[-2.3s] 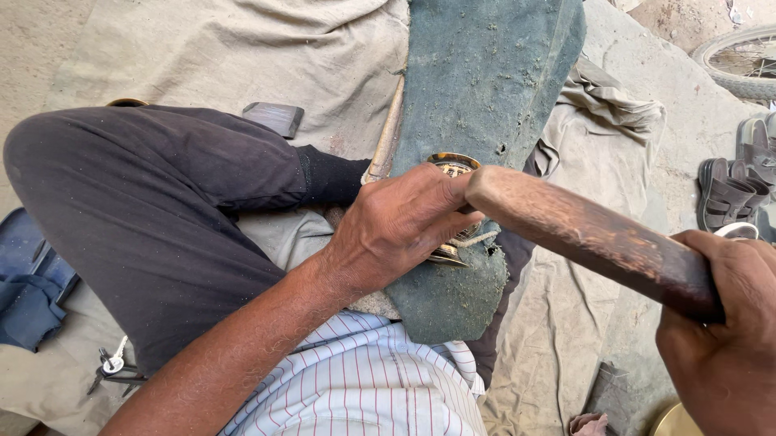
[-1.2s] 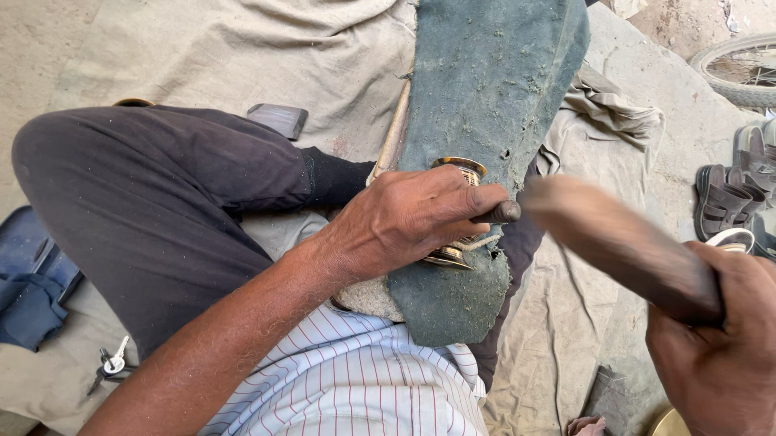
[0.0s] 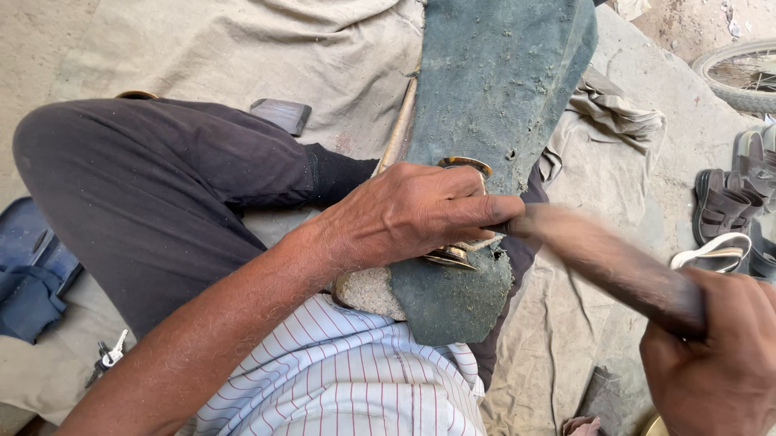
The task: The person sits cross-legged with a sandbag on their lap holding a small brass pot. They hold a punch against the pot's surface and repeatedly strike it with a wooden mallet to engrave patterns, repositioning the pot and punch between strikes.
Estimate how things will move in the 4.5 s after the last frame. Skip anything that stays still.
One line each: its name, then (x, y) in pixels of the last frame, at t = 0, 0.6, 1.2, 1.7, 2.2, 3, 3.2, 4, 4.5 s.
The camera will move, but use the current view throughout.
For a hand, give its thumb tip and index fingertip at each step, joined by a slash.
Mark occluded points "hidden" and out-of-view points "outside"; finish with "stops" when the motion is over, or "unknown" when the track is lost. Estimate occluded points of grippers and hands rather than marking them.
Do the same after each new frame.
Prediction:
wooden mallet: (612, 266) (661, 283) (650, 358) (595, 288) (620, 304) (624, 316) (581, 277) (656, 315) (686, 299)
metal punch: (500, 226) (509, 228) (487, 143) (546, 231) (550, 238) (543, 236) (538, 238) (528, 225) (515, 212)
left hand: (483, 237)/(523, 204) (481, 233)/(527, 205) (491, 188)/(500, 133) (523, 236)/(565, 214) (521, 228)/(559, 225) (512, 245)/(566, 223) (509, 248)/(553, 225) (494, 243)/(546, 212) (495, 234)/(532, 198)
right hand: (665, 306)/(687, 283) (665, 311)/(688, 282) (549, 315)/(597, 314) (520, 324)/(539, 308) (552, 313)/(569, 297) (571, 304)/(590, 303) (577, 312)/(596, 291) (604, 300)/(625, 289) (631, 282)/(656, 270)

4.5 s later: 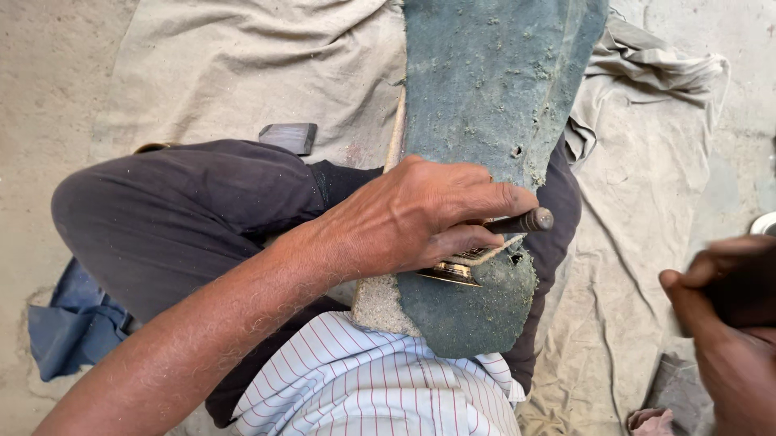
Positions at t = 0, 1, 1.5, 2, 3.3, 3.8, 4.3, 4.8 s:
wooden mallet: (746, 294) outside (716, 226) (637, 221) (532, 245) (532, 251) (619, 273) (606, 275)
metal punch: (515, 223) (486, 216) (476, 222) (459, 214) hidden (488, 259) (538, 230) (543, 238)
small engraved brass pot: (456, 240) (456, 240) (456, 240) (456, 240) (454, 210) (468, 220) (461, 221) (461, 221)
left hand: (497, 247)/(532, 206) (474, 242)/(495, 197) (460, 247)/(494, 209) (458, 238)/(469, 197) (454, 283)/(457, 281) (466, 269)/(482, 239) (524, 258)/(543, 217) (520, 254)/(552, 218)
right hand: (675, 276)/(705, 262) (710, 264)/(734, 243) (730, 289)/(724, 226) (758, 290)/(748, 227) (508, 304)/(517, 272) (505, 305)/(513, 273) (565, 328)/(587, 291) (569, 342)/(602, 322)

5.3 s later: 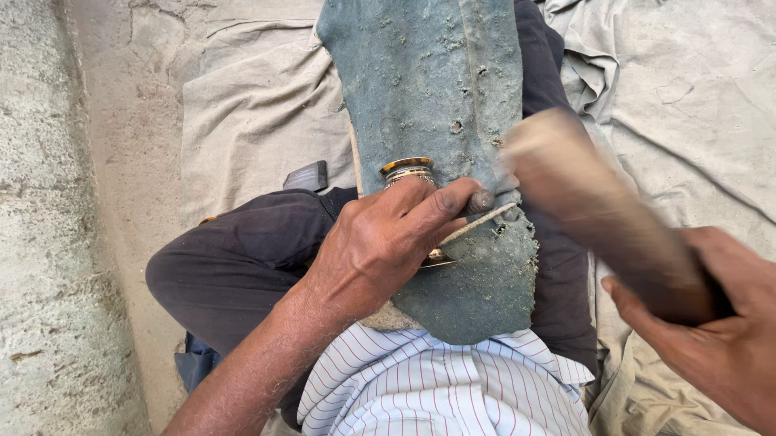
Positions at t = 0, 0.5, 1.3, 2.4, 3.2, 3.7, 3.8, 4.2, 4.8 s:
wooden mallet: (612, 218) (640, 220) (717, 231) (619, 251) (582, 233) (593, 229) (606, 229) (705, 189) (712, 216)
metal punch: (475, 203) (481, 206) (488, 210) (483, 221) (455, 216) (437, 213) (442, 212) (456, 210) (458, 211)
left hand: (459, 232)/(473, 181) (457, 228)/(479, 181) (461, 233)/(487, 191) (462, 235)/(496, 195) (439, 225)/(434, 183) (442, 229)/(431, 177) (443, 232)/(438, 177) (446, 234)/(452, 187) (448, 235)/(461, 185)
right hand: (625, 299)/(647, 263) (627, 298)/(652, 273) (617, 305)/(650, 295) (628, 308)/(651, 296) (645, 284)/(668, 234) (633, 290)/(659, 258) (630, 287)/(659, 259) (636, 291)/(673, 265) (667, 299)/(692, 280)

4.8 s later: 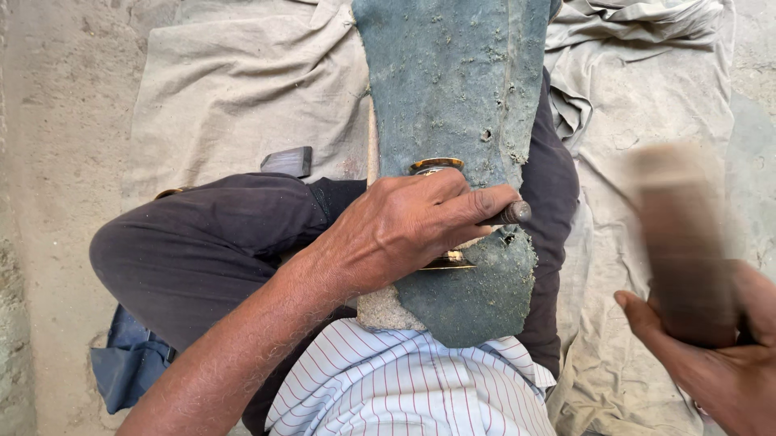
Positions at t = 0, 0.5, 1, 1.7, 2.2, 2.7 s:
wooden mallet: (683, 246) (664, 248) (616, 231) (587, 235) (675, 212) (673, 217)
metal punch: (504, 214) (508, 218) (452, 201) (462, 206) (470, 210) (476, 210)
left hand: (485, 237)/(516, 190) (483, 239)/(513, 197) (461, 225)/(455, 175) (465, 230)/(467, 187) (468, 228)/(479, 187) (467, 232)/(484, 187)
right hand: (640, 313)/(661, 299) (633, 314)/(656, 296) (641, 296)/(669, 265) (640, 297)/(666, 261) (640, 296)/(671, 262) (650, 301)/(681, 270)

